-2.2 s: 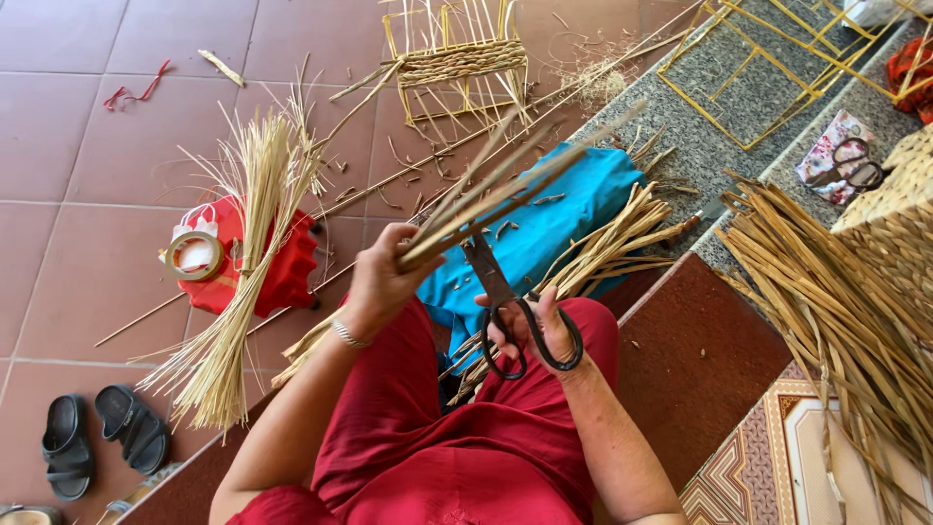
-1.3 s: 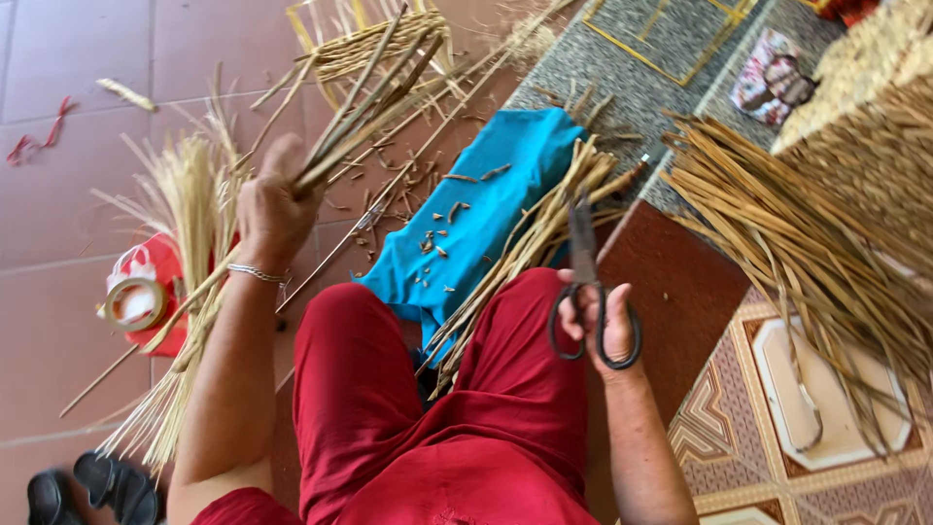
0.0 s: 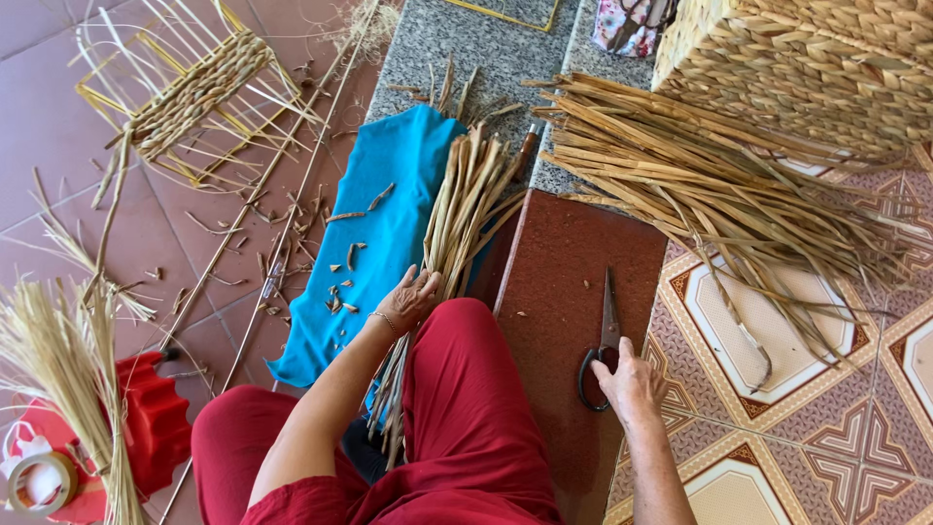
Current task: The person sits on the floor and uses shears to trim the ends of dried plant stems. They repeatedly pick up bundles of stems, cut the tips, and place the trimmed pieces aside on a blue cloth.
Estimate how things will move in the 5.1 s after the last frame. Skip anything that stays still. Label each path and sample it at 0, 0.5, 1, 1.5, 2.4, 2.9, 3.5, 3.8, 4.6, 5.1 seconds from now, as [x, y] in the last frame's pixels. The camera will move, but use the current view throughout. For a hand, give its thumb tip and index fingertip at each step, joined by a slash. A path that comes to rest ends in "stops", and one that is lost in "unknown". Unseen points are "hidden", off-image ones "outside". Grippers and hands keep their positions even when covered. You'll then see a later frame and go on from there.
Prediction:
bundle of brown dried stems: hidden hidden [687, 219] [685, 227] [749, 181] [417, 377] [419, 411] [417, 404] [402, 403] [398, 416]
left hand: [426, 305]/[431, 296] [420, 318]/[418, 292] [417, 330]/[415, 299] [414, 328]/[418, 302] [409, 326]/[412, 306] [319, 349]/[342, 315] [322, 357]/[338, 338] [317, 354]/[321, 334] [310, 345]/[317, 330] [323, 364]/[321, 338]
right hand: [595, 369]/[626, 341] [615, 268]/[645, 233] [620, 228]/[635, 197] [635, 232]/[631, 215] [732, 161]/[733, 160] [369, 385]/[378, 381] [382, 381]/[380, 385] [393, 378]/[388, 383] [395, 383]/[387, 373] [386, 380]/[381, 384]

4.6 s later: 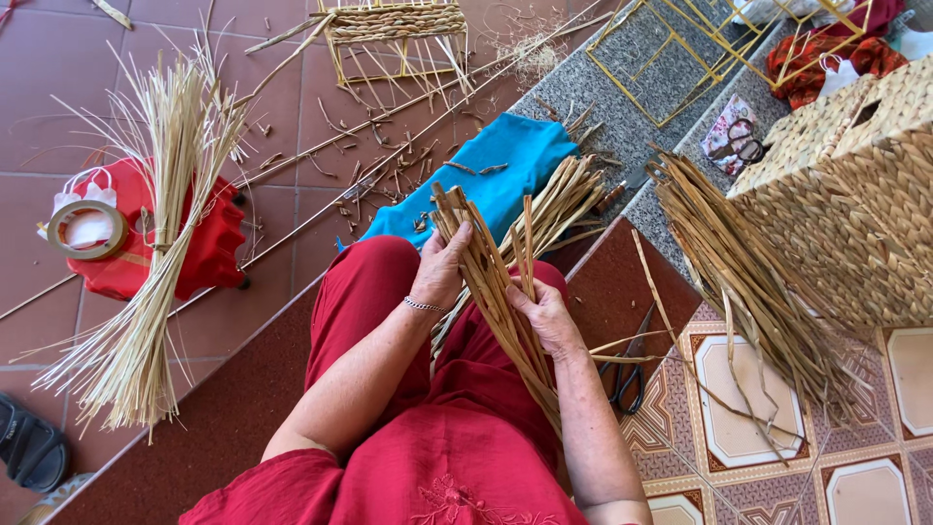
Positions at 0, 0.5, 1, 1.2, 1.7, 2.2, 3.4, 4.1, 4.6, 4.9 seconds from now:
bundle of brown dried stems: [503, 309] [504, 313] [501, 316] [500, 312] [505, 322] [514, 336] [533, 359] [526, 348] [485, 268] [532, 271]
left hand: [465, 226]/[469, 221] [483, 240]/[481, 224] [490, 252]/[490, 240] [493, 255]/[497, 243] [489, 246]/[501, 248] [495, 250]/[500, 255] [535, 301]/[544, 292] [516, 276]/[526, 278] [396, 171]/[407, 169] [498, 317]/[500, 307]
right hand: [512, 290]/[501, 282] [514, 281]/[497, 286] [513, 269]/[513, 267] [509, 259]/[508, 252] [506, 290]/[497, 290] [635, 293]/[647, 285] [562, 232]/[528, 195] [472, 266]/[451, 233] [502, 305]/[504, 283] [534, 268]/[528, 265]

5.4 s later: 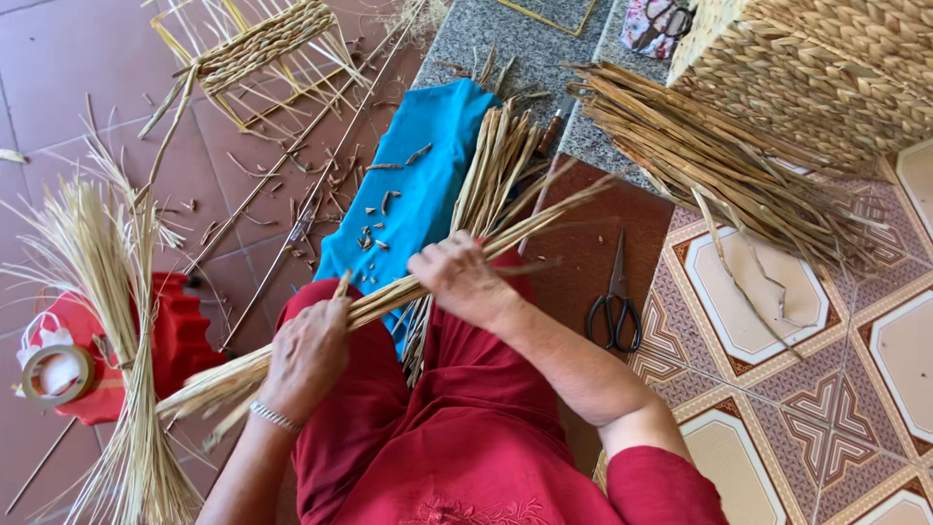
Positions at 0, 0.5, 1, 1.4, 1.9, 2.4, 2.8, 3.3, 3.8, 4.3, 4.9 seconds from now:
large black-handled shears: [617, 292] [617, 292] [617, 292] [623, 296] [613, 301] [633, 305] [527, 289] [399, 306] [418, 290] [410, 259] [404, 297]
bundle of brown dried stems: [394, 295] [374, 331] [349, 327] [301, 328] [269, 354] [256, 364] [258, 368] [272, 362] [264, 364] [257, 380] [277, 379]
left hand: [342, 319]/[347, 299] [321, 424]/[297, 355] [407, 292]/[394, 269] [337, 263]/[366, 263] [304, 287]/[317, 290] [291, 302]/[296, 314] [293, 309]/[301, 313] [312, 312]/[316, 302] [293, 313]/[302, 308] [290, 330]/[302, 328] [325, 318]/[325, 300]
right hand: [421, 261]/[424, 268] [423, 270]/[435, 276] [453, 236]/[426, 225] [615, 323]/[639, 308] [615, 317]/[637, 303] [620, 310]/[647, 288] [560, 305]/[522, 259] [429, 304]/[402, 263] [444, 288]/[415, 263] [434, 250]/[409, 239] [422, 309]/[409, 241]

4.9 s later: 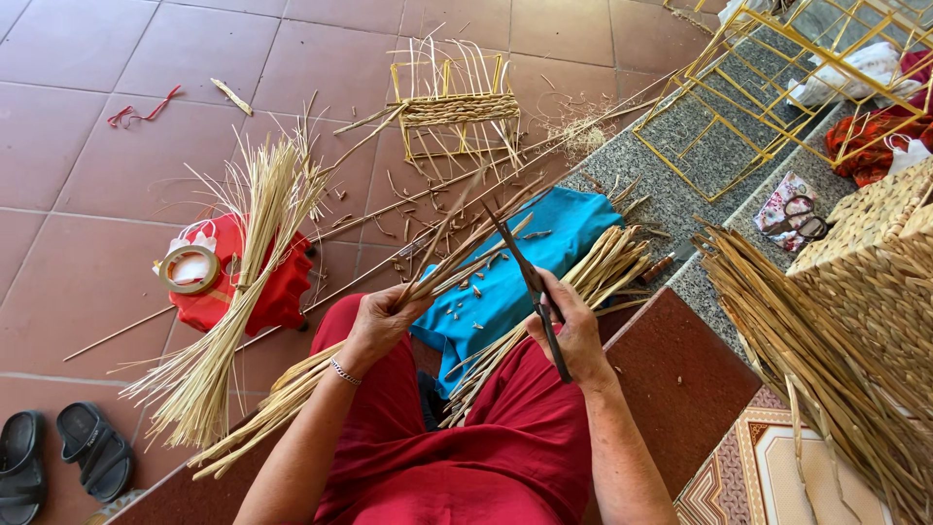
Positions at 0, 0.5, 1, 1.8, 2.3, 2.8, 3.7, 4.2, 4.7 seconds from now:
large black-handled shears: [536, 292] [547, 296] [550, 285] [508, 327] [473, 298] [476, 274] [469, 275] [499, 290] [498, 282]
bundle of brown dried stems: [367, 330] [366, 331] [361, 345] [285, 217] [338, 303] [359, 344] [416, 322] [367, 309] [374, 312]
left hand: [428, 301]/[433, 289] [426, 302]/[431, 291] [438, 312]/[440, 298] [336, 199]/[350, 201] [317, 290]/[354, 292] [265, 365]/[293, 373] [445, 333]/[438, 317] [416, 287]/[417, 285] [409, 292]/[409, 297]
right hand: [527, 320]/[534, 268] [541, 315]/[535, 281] [551, 298]/[536, 274] [521, 329]/[488, 331] [498, 300]/[442, 300] [501, 295]/[463, 307] [485, 315]/[468, 324] [515, 309]/[484, 292] [514, 309]/[482, 278]

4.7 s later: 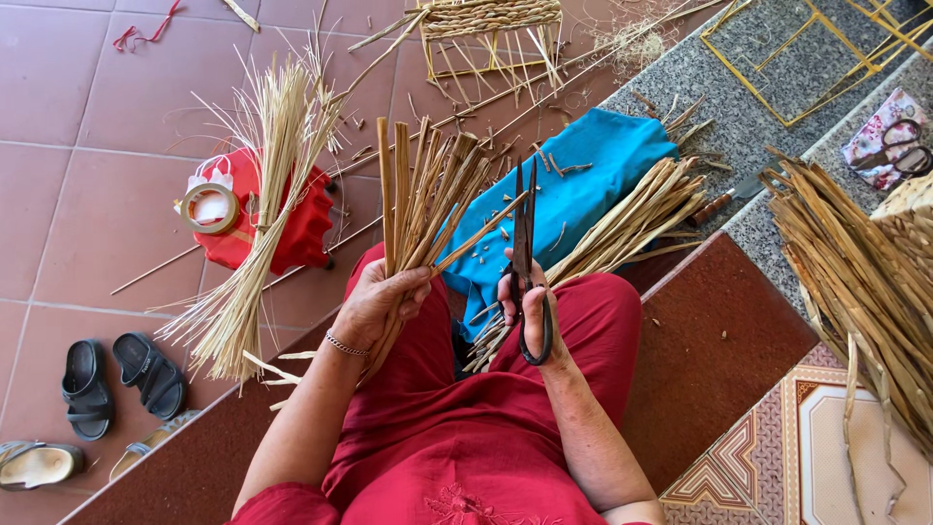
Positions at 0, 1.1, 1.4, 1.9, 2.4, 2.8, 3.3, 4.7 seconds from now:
large black-handled shears: [523, 268] [506, 294] [510, 277] [519, 269] [517, 272] [526, 273] [512, 282] [502, 285]
right hand: [543, 292]/[508, 248] [523, 308]/[486, 283] [528, 292]/[496, 259] [526, 285]/[505, 259] [534, 288]/[498, 259] [547, 287]/[508, 270] [540, 301]/[493, 275] [525, 299]/[482, 278]

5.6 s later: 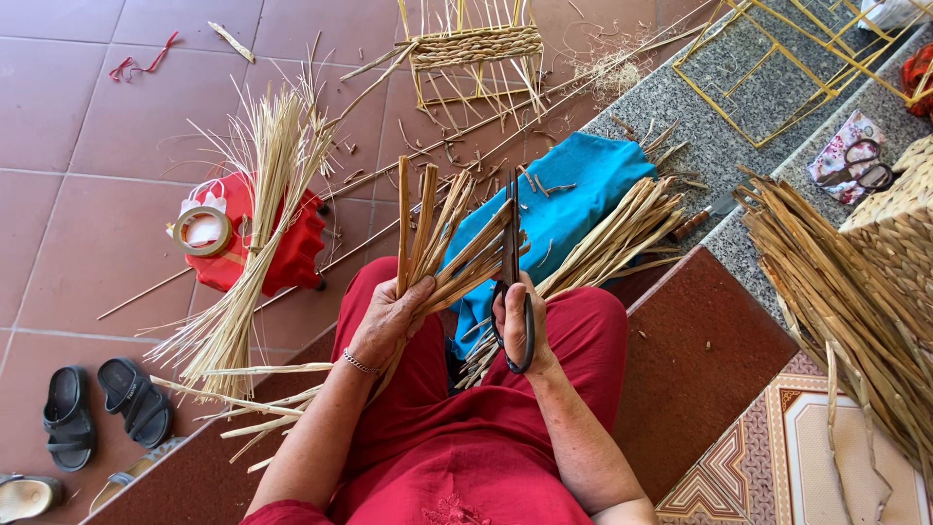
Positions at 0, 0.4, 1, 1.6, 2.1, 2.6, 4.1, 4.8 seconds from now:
large black-handled shears: [512, 274] [511, 277] [515, 281] [510, 300] [516, 310] [493, 289] [586, 274] [710, 392]
bundle of brown dried stems: [394, 314] [393, 312] [395, 312] [393, 313] [394, 318] [395, 323] [405, 310] [546, 172]
left hand: [428, 281]/[437, 292] [425, 278]/[433, 290] [425, 279]/[433, 298] [427, 284]/[433, 278] [427, 283]/[434, 268] [427, 286]/[446, 286] [449, 308]/[452, 285] [579, 175]/[565, 166]
right hand: [522, 285]/[496, 288] [529, 293]/[494, 289] [525, 298]/[499, 278] [534, 314]/[491, 290] [538, 340]/[500, 287] [503, 305]/[484, 265] [602, 284]/[566, 272] [687, 388]/[727, 395]

